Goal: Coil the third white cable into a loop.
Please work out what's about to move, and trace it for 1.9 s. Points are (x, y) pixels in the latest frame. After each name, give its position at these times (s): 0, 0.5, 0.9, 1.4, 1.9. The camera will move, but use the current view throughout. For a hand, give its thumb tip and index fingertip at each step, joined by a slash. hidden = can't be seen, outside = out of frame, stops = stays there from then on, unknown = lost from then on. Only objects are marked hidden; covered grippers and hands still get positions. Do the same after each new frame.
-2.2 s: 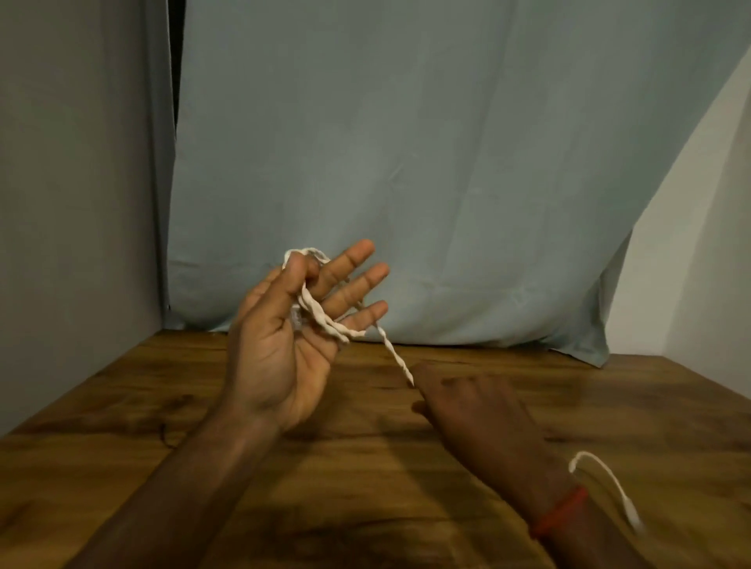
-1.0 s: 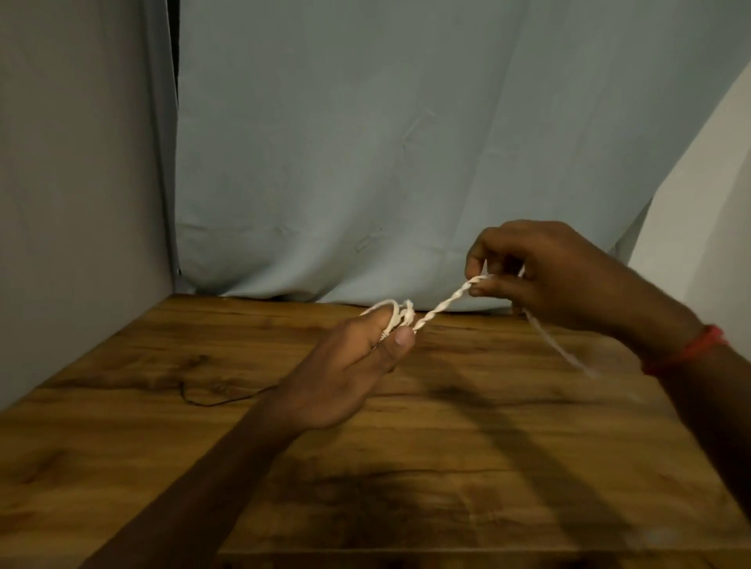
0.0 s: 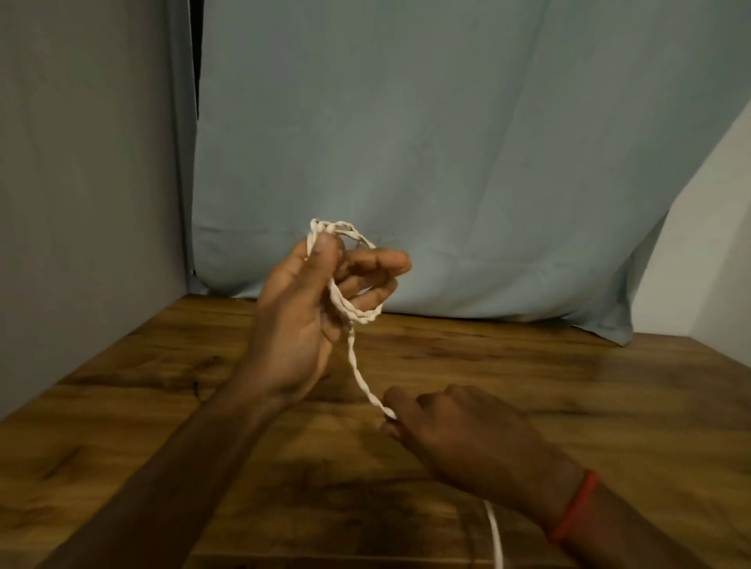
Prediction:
twisted white cable: (346, 287) (385, 336) (376, 319) (353, 320) (343, 333)
left hand: (330, 238)/(363, 254) (362, 315)/(392, 357) (343, 290)/(337, 324) (303, 276)/(336, 297) (321, 312)/(351, 322)
right hand: (383, 430)/(385, 405) (451, 306)/(445, 295) (444, 339)/(427, 296) (400, 374)/(381, 350) (350, 388)/(364, 396)

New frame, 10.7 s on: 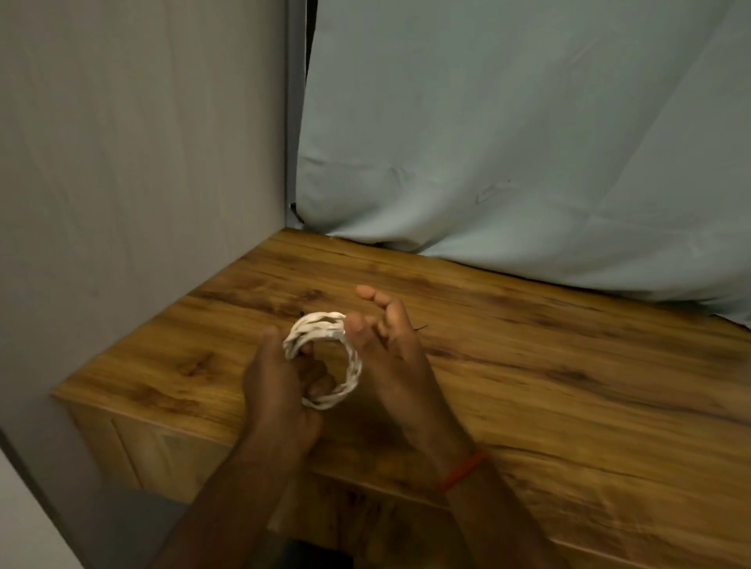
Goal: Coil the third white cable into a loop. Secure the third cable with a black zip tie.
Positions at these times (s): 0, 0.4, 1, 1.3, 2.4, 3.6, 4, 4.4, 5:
twisted white cable: hidden (306, 344) (328, 334) (341, 331) (383, 286) (402, 304) (407, 306) (405, 316) (411, 317)
black zip tie: (419, 328) (364, 342) (438, 279) (403, 280) (463, 275) (396, 282) (399, 272) (418, 278) (432, 281)
right hand: (339, 317)/(351, 291) (374, 339)/(381, 334) (415, 293)/(408, 294) (373, 320)/(372, 321) (419, 295)/(417, 301) (405, 305)/(401, 308) (406, 305)/(405, 308) (396, 301)/(401, 303) (466, 244)/(477, 231)

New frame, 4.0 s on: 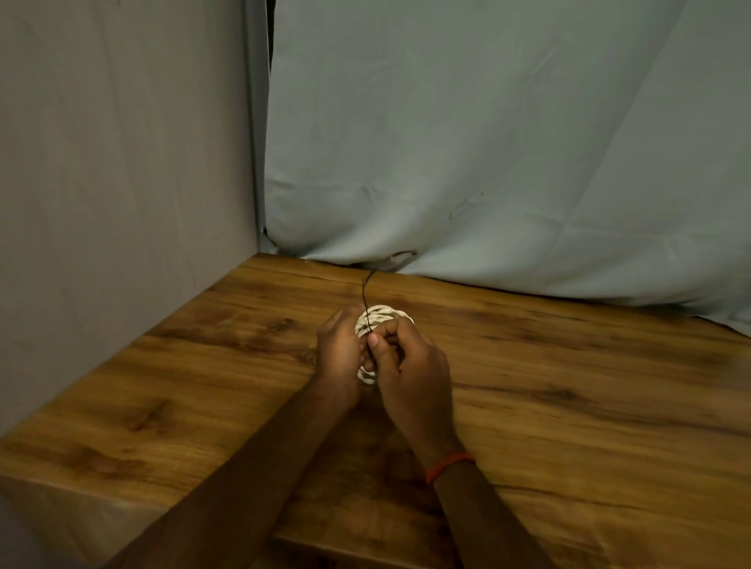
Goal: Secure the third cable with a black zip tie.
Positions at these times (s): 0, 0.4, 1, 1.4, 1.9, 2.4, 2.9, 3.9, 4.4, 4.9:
twisted white cable: (380, 333) (378, 344) (385, 344) (390, 350) (395, 354) (400, 356) (402, 361) stops
black zip tie: (366, 299) (387, 304) (403, 306) (416, 349) (422, 356) (423, 356) (423, 360) (425, 363) (415, 330) (417, 337)
left hand: (361, 313)/(374, 324) (370, 308)/(382, 321) (360, 302)/(372, 314) (375, 300)/(385, 315) (389, 305)/(391, 322) (393, 307)/(398, 321) (400, 309)/(403, 330) (402, 310)/(408, 331) (396, 310)/(409, 324) (409, 317)/(415, 302)
right hand: (376, 334)/(376, 337) (363, 331)/(370, 333) (436, 265)/(447, 250) (439, 282)/(442, 271) (419, 291)/(424, 274) (416, 291)/(423, 283) (423, 287)/(418, 277) (411, 304)/(412, 300) (426, 279)/(435, 288) (411, 296)/(417, 307)

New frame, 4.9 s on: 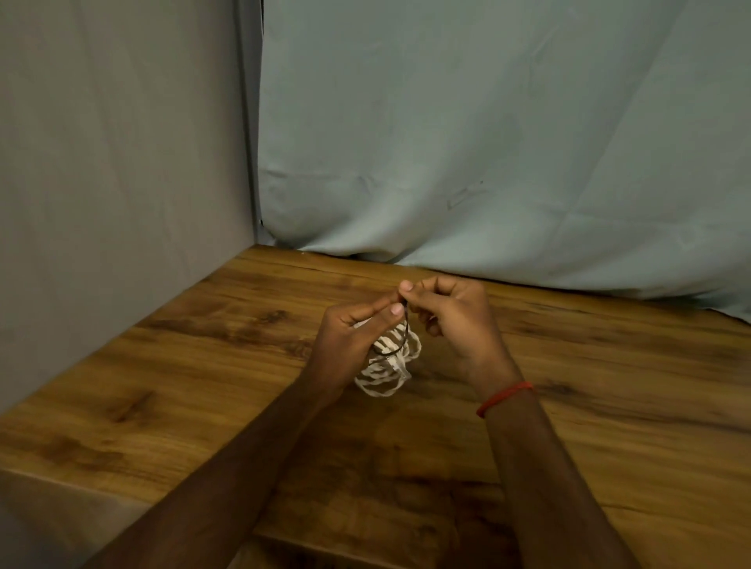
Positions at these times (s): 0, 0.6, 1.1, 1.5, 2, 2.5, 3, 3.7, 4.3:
twisted white cable: (387, 358) (386, 359) (395, 372) (400, 382) (408, 378) (416, 379) (408, 359) (359, 324) (359, 327)
black zip tie: (405, 328) (399, 333) (446, 305) (447, 304) (457, 310) (460, 320) (428, 326) (362, 331) (349, 323)
left hand: (397, 308)/(405, 292) (396, 314)/(401, 301) (407, 331)/(418, 334) (415, 342)/(412, 353) (419, 333)/(410, 349) (421, 340)/(417, 351) (393, 321)/(411, 323) (329, 293)/(346, 301) (344, 299)/(364, 311)
right hand: (399, 286)/(405, 298) (400, 280)/(409, 294) (510, 245)/(505, 252) (499, 252)/(492, 263) (526, 258)/(519, 265) (520, 280)/(510, 290) (444, 308)/(456, 318) (388, 297)/(401, 301) (358, 325)/(363, 325)

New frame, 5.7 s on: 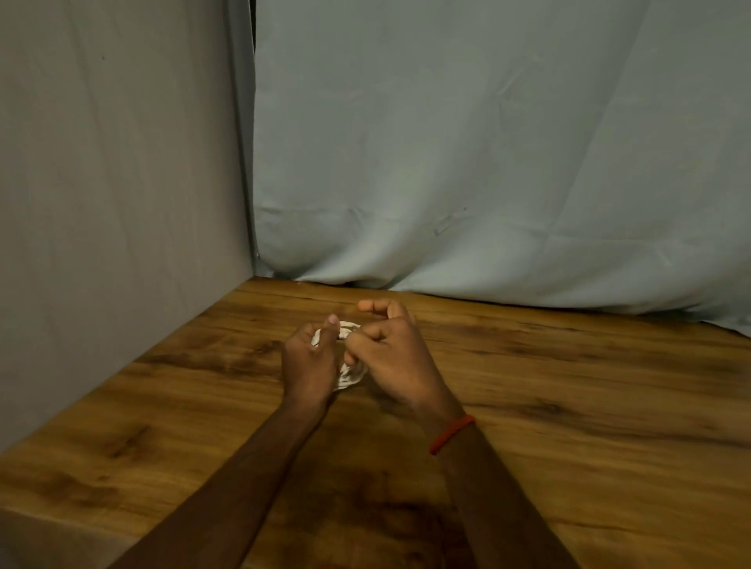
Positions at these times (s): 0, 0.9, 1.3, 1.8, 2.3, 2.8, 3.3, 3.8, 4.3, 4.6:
twisted white cable: (341, 354) (385, 378) (374, 367) (359, 362) (348, 356) (354, 354) (341, 363) (362, 370) (362, 360) (360, 357)
black zip tie: hidden (390, 323) (379, 318) (345, 356) (336, 348) (341, 348) (337, 335) (363, 306) (365, 332) (358, 326)
left hand: (334, 312)/(341, 333) (376, 341)/(370, 348) (359, 330)/(359, 340) (338, 322)/(344, 342) (330, 326)/(344, 331) (337, 324)/(344, 334) (333, 310)/(339, 335) (354, 324)/(356, 344) (347, 321)/(360, 335) (345, 318)/(356, 327)
right hand: (346, 341)/(338, 360) (395, 302)/(377, 324) (389, 306)/(362, 331) (345, 341)/(365, 331) (354, 365)/(357, 360) (355, 362)/(353, 353) (332, 342)/(330, 346) (357, 320)/(359, 317) (372, 326)/(373, 310) (369, 332)/(367, 322)

